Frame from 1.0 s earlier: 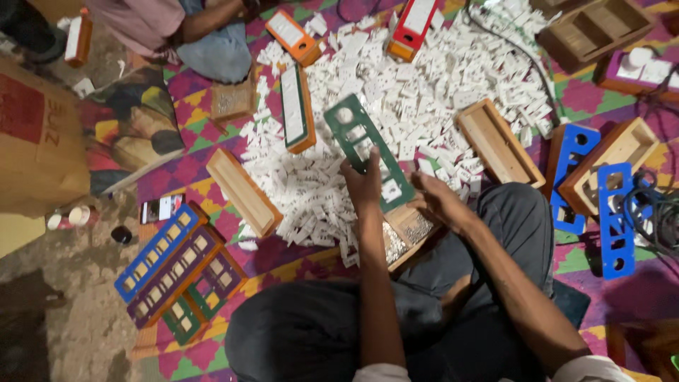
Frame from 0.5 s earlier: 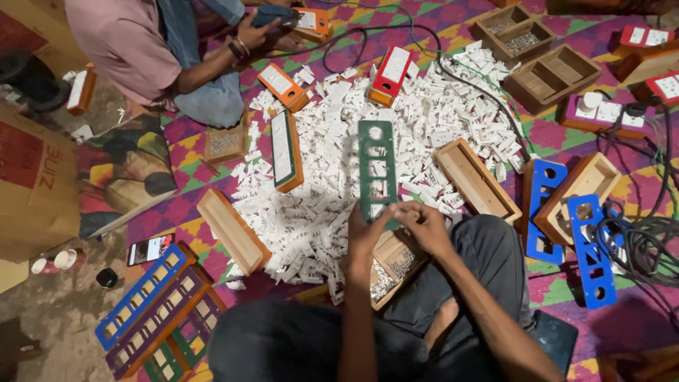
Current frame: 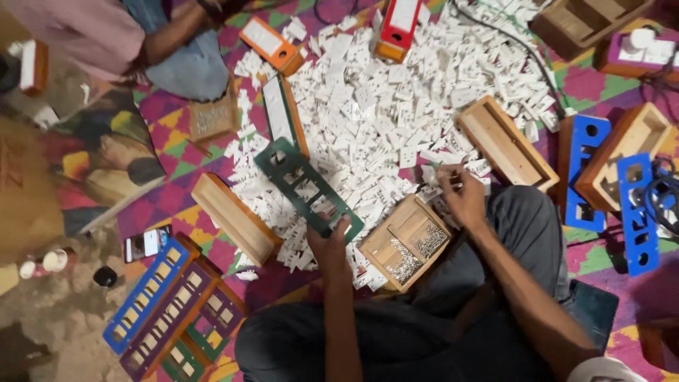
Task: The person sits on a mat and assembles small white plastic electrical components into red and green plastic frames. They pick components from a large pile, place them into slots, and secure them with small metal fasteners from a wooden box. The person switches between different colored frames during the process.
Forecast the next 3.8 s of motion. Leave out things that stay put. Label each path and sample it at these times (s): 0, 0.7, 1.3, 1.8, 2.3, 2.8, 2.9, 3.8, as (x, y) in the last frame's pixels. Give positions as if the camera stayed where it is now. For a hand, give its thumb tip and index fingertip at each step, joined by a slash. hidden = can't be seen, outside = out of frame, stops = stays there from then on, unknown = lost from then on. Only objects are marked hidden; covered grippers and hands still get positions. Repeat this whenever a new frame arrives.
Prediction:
green plastic frame with slots: (308, 191) (323, 198) (370, 204) (387, 195) (388, 197) (360, 204) (363, 204) (391, 207)
small white electrical component: hidden hidden (401, 231) (390, 224) (388, 231) (370, 233) (373, 232) (391, 235)
left hand: (346, 215)/(329, 214) (355, 222)/(336, 219) (388, 244)/(371, 227) (401, 245)/(377, 218) (398, 244)/(388, 224) (380, 240)/(371, 225) (384, 241)/(375, 226) (394, 243)/(384, 229)
right hand: (440, 172)/(439, 169) (426, 166)/(434, 157) (406, 235)/(394, 218) (406, 232)/(398, 221) (412, 219)/(400, 217) (415, 256)/(413, 250) (411, 246)/(410, 241) (406, 219)/(405, 242)

